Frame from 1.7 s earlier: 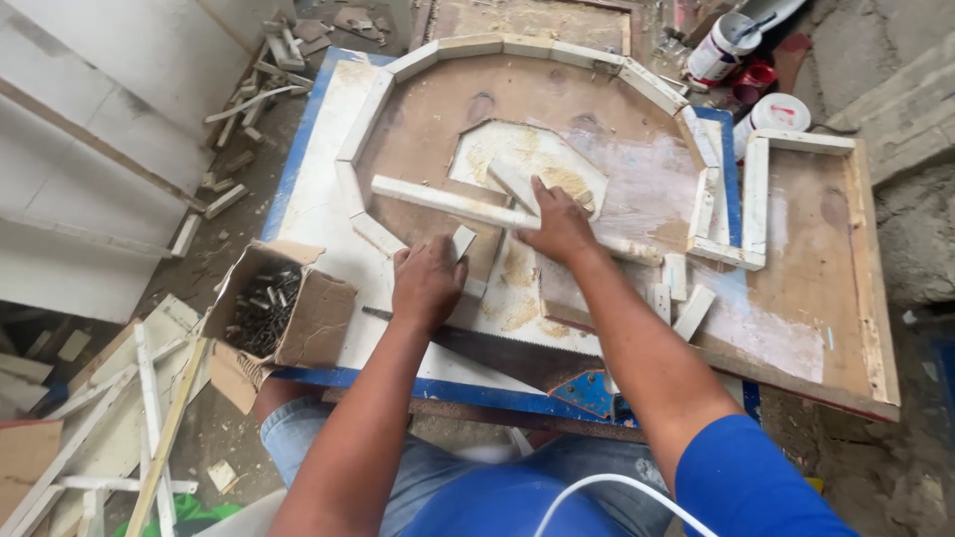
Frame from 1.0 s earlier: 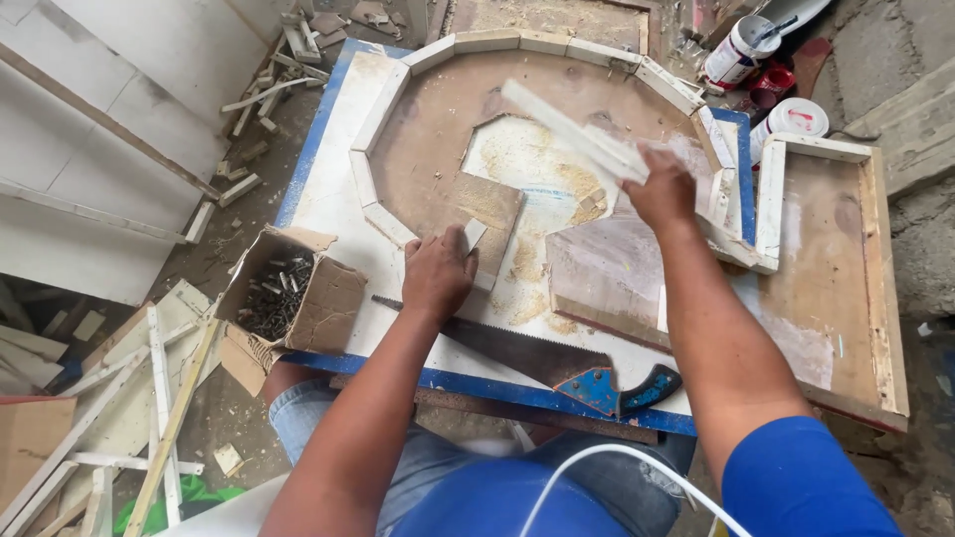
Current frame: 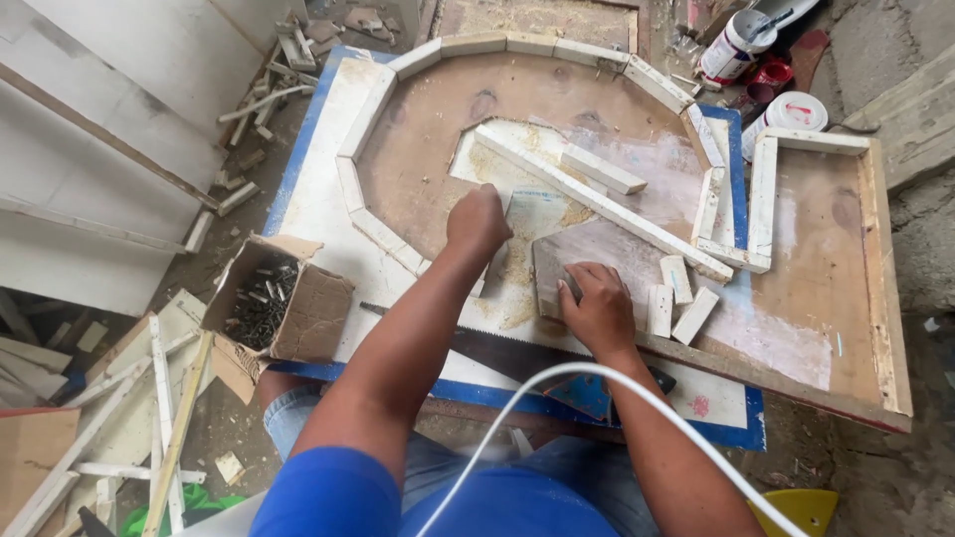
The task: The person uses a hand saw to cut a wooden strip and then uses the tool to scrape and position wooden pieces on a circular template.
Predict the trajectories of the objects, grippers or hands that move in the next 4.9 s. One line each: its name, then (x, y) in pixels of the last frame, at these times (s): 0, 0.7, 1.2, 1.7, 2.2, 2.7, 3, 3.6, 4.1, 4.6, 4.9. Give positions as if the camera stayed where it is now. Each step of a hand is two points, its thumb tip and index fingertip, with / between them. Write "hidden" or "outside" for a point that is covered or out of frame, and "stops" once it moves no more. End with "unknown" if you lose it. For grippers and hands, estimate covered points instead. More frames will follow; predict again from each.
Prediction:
short white wooden block: (475, 230) (494, 217) stops
left hand: (506, 235)/(489, 210) (487, 264)/(484, 221) (487, 270)/(485, 232) stops
right hand: (561, 284)/(565, 270) (562, 286)/(564, 273) (563, 286)/(564, 273) (562, 286)/(563, 273) (562, 286)/(563, 273) (562, 285)/(564, 273) (562, 285)/(564, 272) (563, 284)/(564, 273) (563, 285)/(563, 272) (532, 219)/(521, 185) (523, 217)/(514, 172)

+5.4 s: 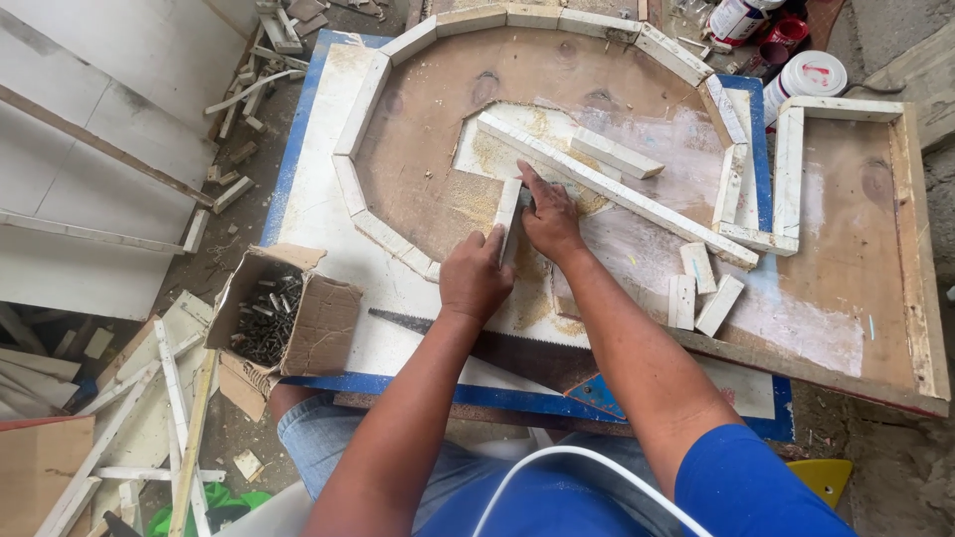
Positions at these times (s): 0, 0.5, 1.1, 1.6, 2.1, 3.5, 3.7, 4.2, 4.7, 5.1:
left hand: (502, 263)/(500, 228) (503, 255)/(502, 229) (495, 258)/(501, 232) (507, 255)/(500, 227) (508, 256)/(501, 229) (507, 256)/(499, 230) (507, 254)/(499, 230) (498, 244)/(502, 232) (495, 253)/(502, 232) (499, 276)/(499, 228)

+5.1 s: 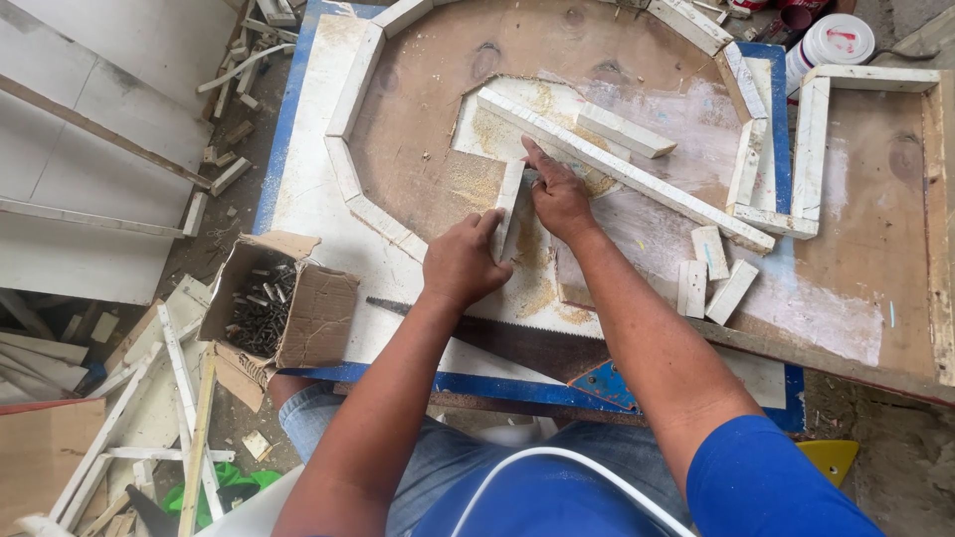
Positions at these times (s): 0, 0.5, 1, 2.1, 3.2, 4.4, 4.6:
short wooden strip with angled end: (625, 130) (625, 130) (625, 130) (633, 133) (595, 237) (592, 222) (555, 139)
right hand: (538, 184)/(525, 137) (538, 183)/(527, 136) (515, 178)/(518, 154) (645, 149)/(654, 124) (591, 257)/(602, 223) (602, 251)/(610, 227) (561, 181)/(571, 153)

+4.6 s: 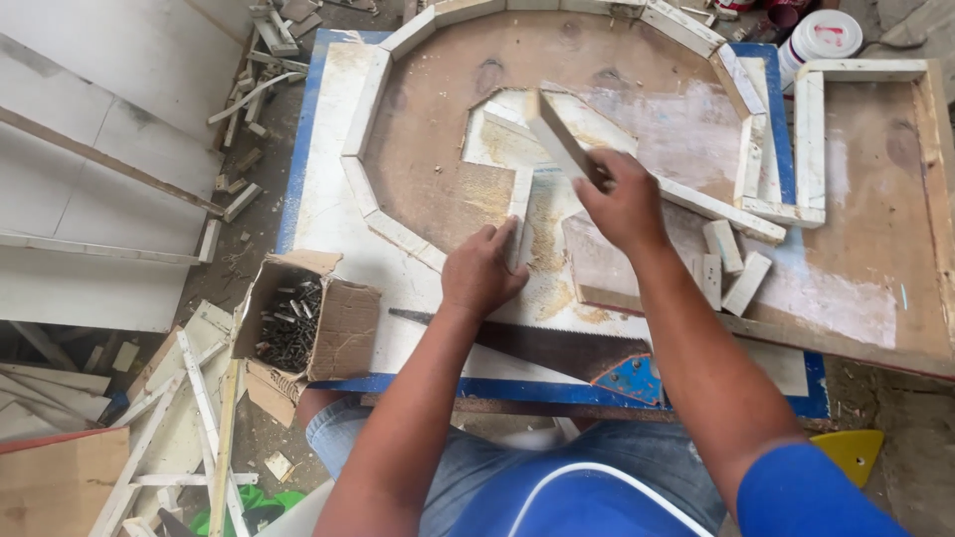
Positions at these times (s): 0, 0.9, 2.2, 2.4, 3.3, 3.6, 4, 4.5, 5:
short wooden strip with angled end: (566, 143) (465, 163) (469, 162) (469, 157) (471, 151) stops
right hand: (571, 184)/(580, 157) (492, 174)/(491, 162) (499, 174)/(497, 161) (500, 168)/(497, 154) (503, 165)/(498, 149) stops

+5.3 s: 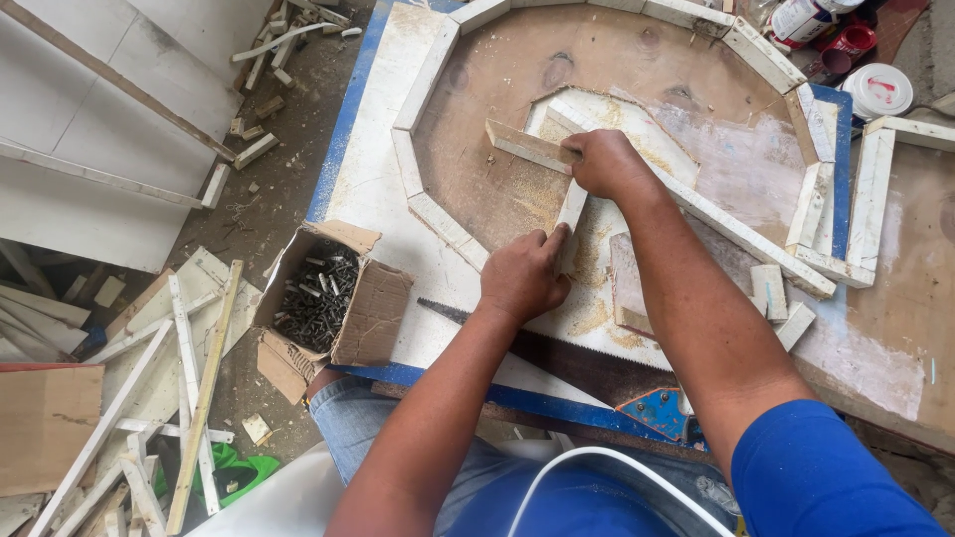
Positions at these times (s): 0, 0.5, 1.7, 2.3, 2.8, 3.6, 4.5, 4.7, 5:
short wooden strip with angled end: (534, 148) (535, 149) (535, 149) (538, 153) (543, 157) (544, 156) (567, 150) (551, 173) (577, 216)
short white wooden block: (570, 216) (568, 217) (573, 217) (577, 239) stops
left hand: (556, 279)/(563, 227) (556, 278)/(563, 227) (570, 259)/(561, 221) (512, 150)/(516, 138) (509, 150)/(511, 138) (514, 151)/(517, 133) (543, 164)/(523, 146) (536, 205)/(514, 191) (556, 243)/(542, 254)
right hand: (566, 168)/(562, 148) (573, 167)/(561, 147) (567, 169)/(560, 148) (571, 173)/(564, 153) (569, 173)/(565, 154) (573, 171)/(568, 154) (649, 179)/(674, 105) (694, 345)/(691, 306) (679, 481)/(675, 436)

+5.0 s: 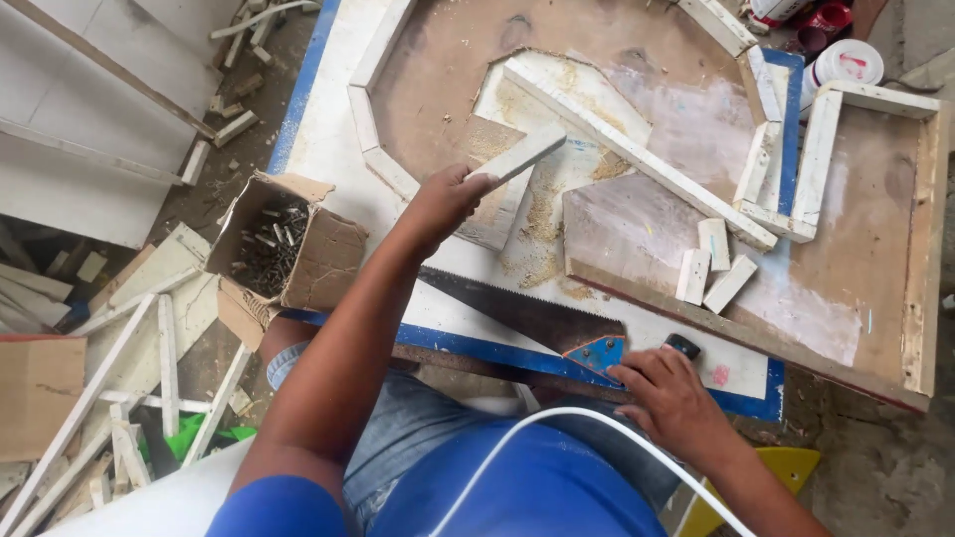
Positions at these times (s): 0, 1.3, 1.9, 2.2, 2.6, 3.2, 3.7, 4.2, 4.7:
short wooden strip with angled end: (515, 158) (496, 163) (518, 175) (549, 209) (551, 234) (558, 285) (512, 207) (493, 198) (501, 194)
hand saw with blue handle: (540, 321) (540, 287) (522, 254) (519, 212) (528, 212) (630, 183) (615, 199) (569, 250) (519, 221)
left hand: (495, 183)/(485, 196) (473, 189)/(452, 202) (490, 198)/(479, 212) (520, 231)/(509, 240) (520, 239)/(506, 238) (548, 282)/(532, 285) (516, 238)/(492, 221) (497, 212)/(476, 197) (486, 180)/(474, 203)
right hand: (620, 417)/(616, 374) (603, 430)/(612, 365) (582, 403)/(592, 346) (572, 362)/(587, 303) (575, 364)/(588, 307) (601, 326)/(661, 259) (603, 351)/(648, 296) (602, 368)/(615, 316) (560, 329)/(566, 284)

